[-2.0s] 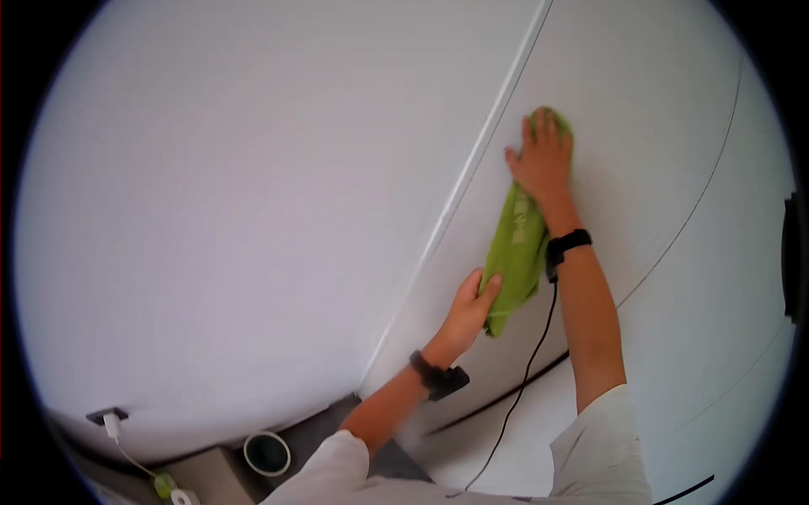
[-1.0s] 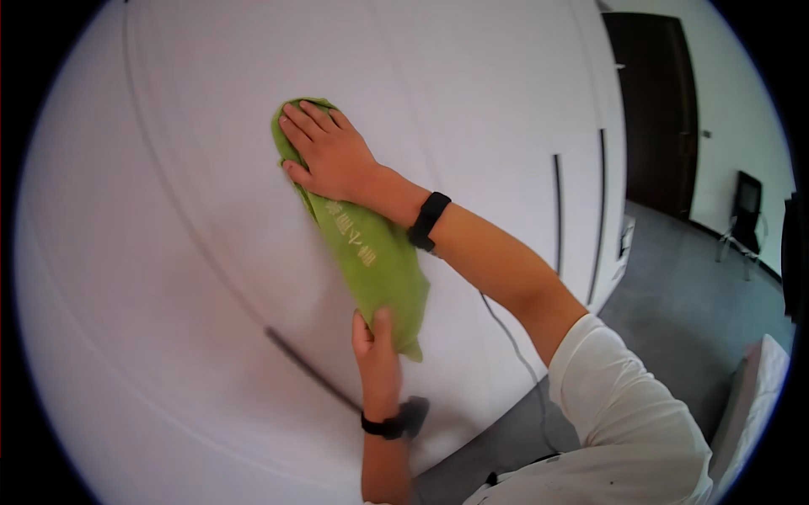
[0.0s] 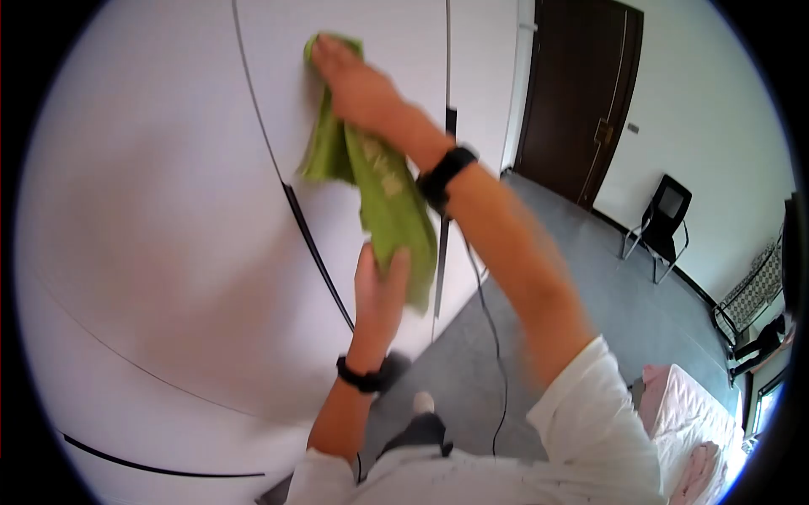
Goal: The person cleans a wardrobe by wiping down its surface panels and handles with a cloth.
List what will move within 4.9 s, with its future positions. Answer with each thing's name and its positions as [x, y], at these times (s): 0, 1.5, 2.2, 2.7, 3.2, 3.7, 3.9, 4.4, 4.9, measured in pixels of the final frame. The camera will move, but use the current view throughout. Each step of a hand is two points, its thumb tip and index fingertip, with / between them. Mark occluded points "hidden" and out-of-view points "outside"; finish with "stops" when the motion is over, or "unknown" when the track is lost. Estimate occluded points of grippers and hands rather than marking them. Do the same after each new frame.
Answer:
green cloth with yellow lettering: [377, 179] [520, 69] [524, 87] [538, 89] [550, 132] [521, 185] [499, 239] [420, 386] [254, 476]
left hand: [405, 246]/[405, 237] [521, 99]/[514, 89] [507, 54]/[507, 50] [521, 60]/[519, 66] [531, 104]/[528, 105] [511, 177]/[494, 156] [483, 239]/[470, 208] [396, 393]/[364, 384] [258, 475]/[234, 472]
right hand: [338, 91]/[318, 48] [509, 40]/[517, 23] [523, 56]/[523, 43] [540, 70]/[543, 68] [546, 116]/[543, 112] [512, 173]/[494, 169] [495, 215]/[477, 225] [391, 355]/[387, 340] [243, 463]/[242, 474]

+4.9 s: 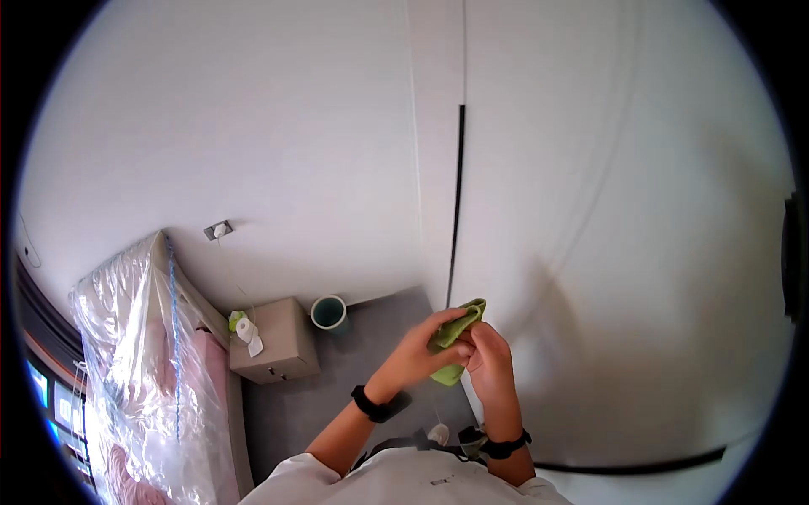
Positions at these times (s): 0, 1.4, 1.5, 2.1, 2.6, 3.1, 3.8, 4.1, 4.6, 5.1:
green cloth with yellow lettering: [455, 333] [440, 107] [419, 93] [448, 150] [446, 142] [443, 132] [535, 209] [645, 420] outside hidden
left hand: [456, 340]/[462, 313] [443, 133]/[455, 130] [416, 115]/[429, 113] [441, 175]/[452, 175] [435, 166]/[447, 168] [432, 164]/[445, 164] [523, 274]/[532, 258] [577, 452]/[594, 438] outside unknown
right hand: [472, 328]/[458, 320] [443, 84]/[436, 66] [425, 71]/[413, 57] [463, 103]/[459, 97] [461, 100]/[458, 96] [451, 101]/[448, 78] [537, 156]/[538, 119] [697, 375]/[738, 364] unknown

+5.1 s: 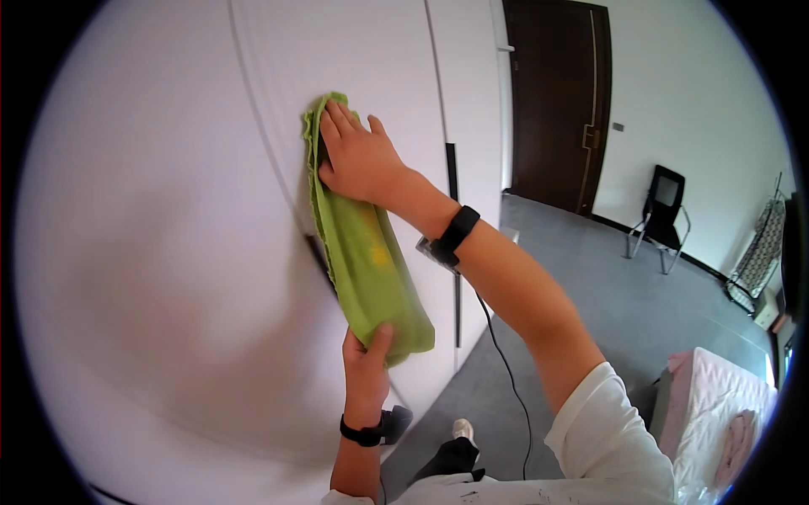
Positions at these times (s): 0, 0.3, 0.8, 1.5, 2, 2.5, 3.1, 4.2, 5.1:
green cloth with yellow lettering: [362, 240] [421, 160] [444, 134] [505, 142] [536, 129] [561, 125] [543, 154] [477, 103] [379, 157]
left hand: [388, 326]/[386, 311] [439, 235]/[438, 221] [472, 197]/[469, 192] [505, 167]/[499, 160] [556, 157]/[551, 151] [569, 162]/[565, 156] [531, 184]/[518, 176] [479, 135]/[468, 132] [401, 226]/[388, 226]
right hand: [330, 164]/[332, 115] [390, 93]/[394, 54] [423, 91]/[424, 56] [517, 126]/[513, 117] [553, 119]/[549, 114] [567, 121]/[560, 116] [556, 139]/[552, 127] [467, 64]/[471, 51] [334, 93]/[341, 58]

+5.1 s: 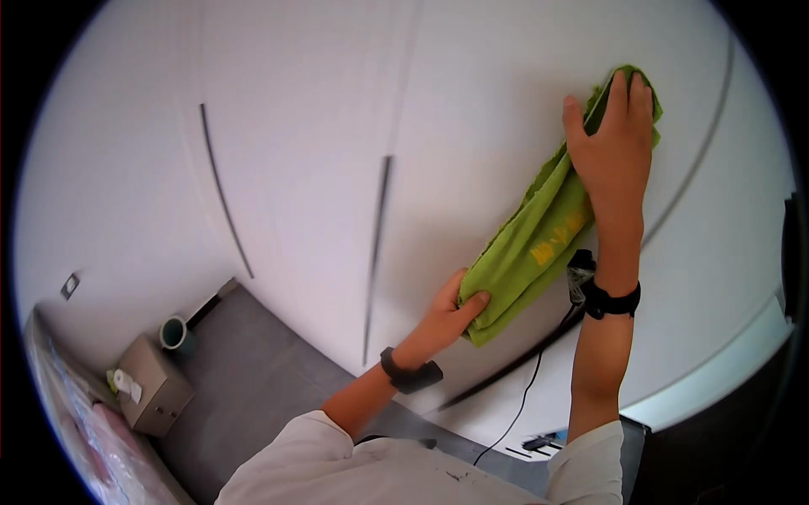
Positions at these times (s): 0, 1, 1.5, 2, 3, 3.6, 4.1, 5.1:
green cloth with yellow lettering: [550, 217] [212, 139] [192, 125] [213, 98] [275, 71] [405, 141] [645, 284] [737, 346]
left hand: [487, 292]/[489, 279] [199, 201]/[202, 194] [175, 176]/[181, 173] [192, 108]/[199, 103] [259, 75]/[259, 56] [408, 120]/[413, 90] [653, 271]/[668, 228] [736, 331]/[755, 309]
right hand: [574, 100]/[622, 76] [222, 87]/[221, 65] [193, 83]/[198, 64] [218, 90]/[218, 72] [306, 83]/[307, 64] [396, 230]/[416, 223] [565, 366]/[587, 369] [722, 393]/[726, 390]

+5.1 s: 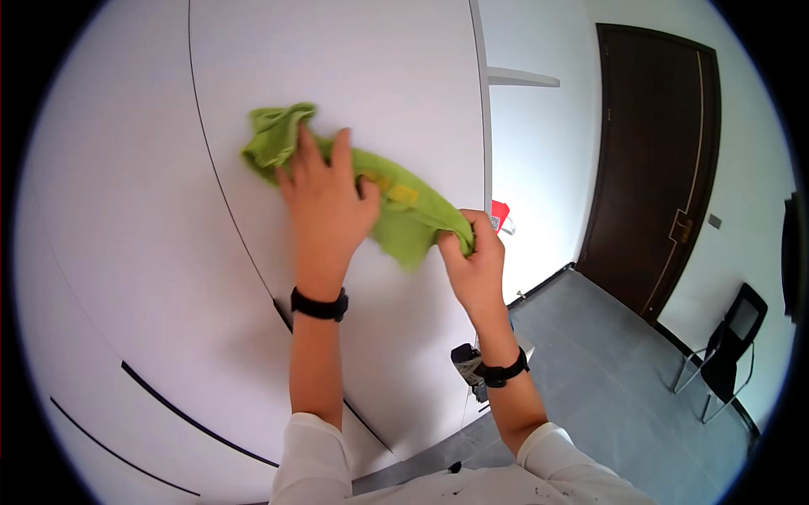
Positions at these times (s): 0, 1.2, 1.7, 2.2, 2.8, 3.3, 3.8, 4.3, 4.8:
green cloth with yellow lettering: [373, 183] [232, 266] [113, 390] [87, 403] hidden [56, 364] [63, 344] hidden hidden
left hand: [350, 177]/[333, 128] [198, 207]/[177, 171] [104, 352]/[88, 320] [82, 382]/[77, 362] unknown
right hand: [444, 234]/[452, 222] [306, 339]/[309, 301] [129, 426]/[125, 408] [103, 428]/[108, 416] [65, 415]/[67, 406] [76, 414]/[78, 409] [97, 402]/[84, 384] unknown

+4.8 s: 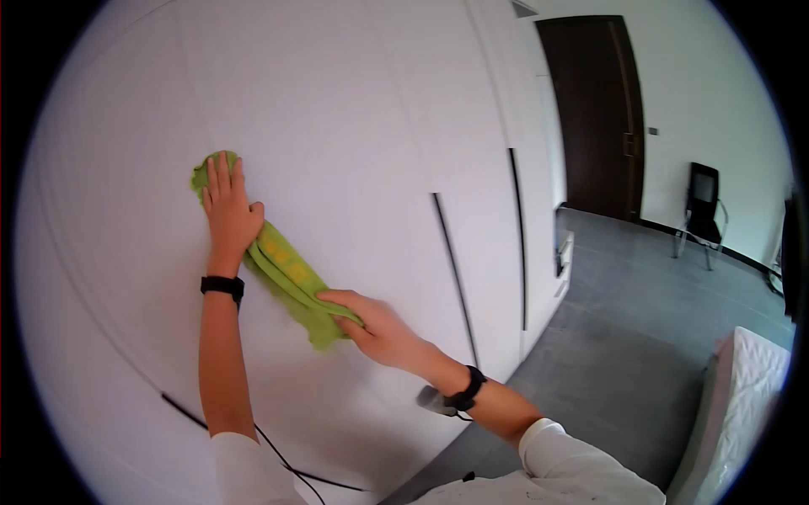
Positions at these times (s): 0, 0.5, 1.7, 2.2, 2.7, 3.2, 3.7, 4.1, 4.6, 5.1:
green cloth with yellow lettering: [272, 256] [402, 298] [566, 123] [577, 130] [568, 107] [531, 103] [419, 109] [145, 218] hidden hidden
left hand: [245, 203]/[235, 160] [345, 175]/[358, 117] [532, 90]/[532, 64] [554, 107]/[552, 89] [532, 74]/[526, 48] [432, 55]/[409, 4] [354, 53]/outside [240, 81]/[245, 14] unknown
right hand: [342, 320]/[322, 293] [505, 409]/[494, 376] [599, 147]/[593, 138] [609, 158]/[603, 150] [607, 144]/[599, 134] [601, 156]/[586, 139] [550, 245]/[518, 220] [177, 498]/[149, 463] unknown

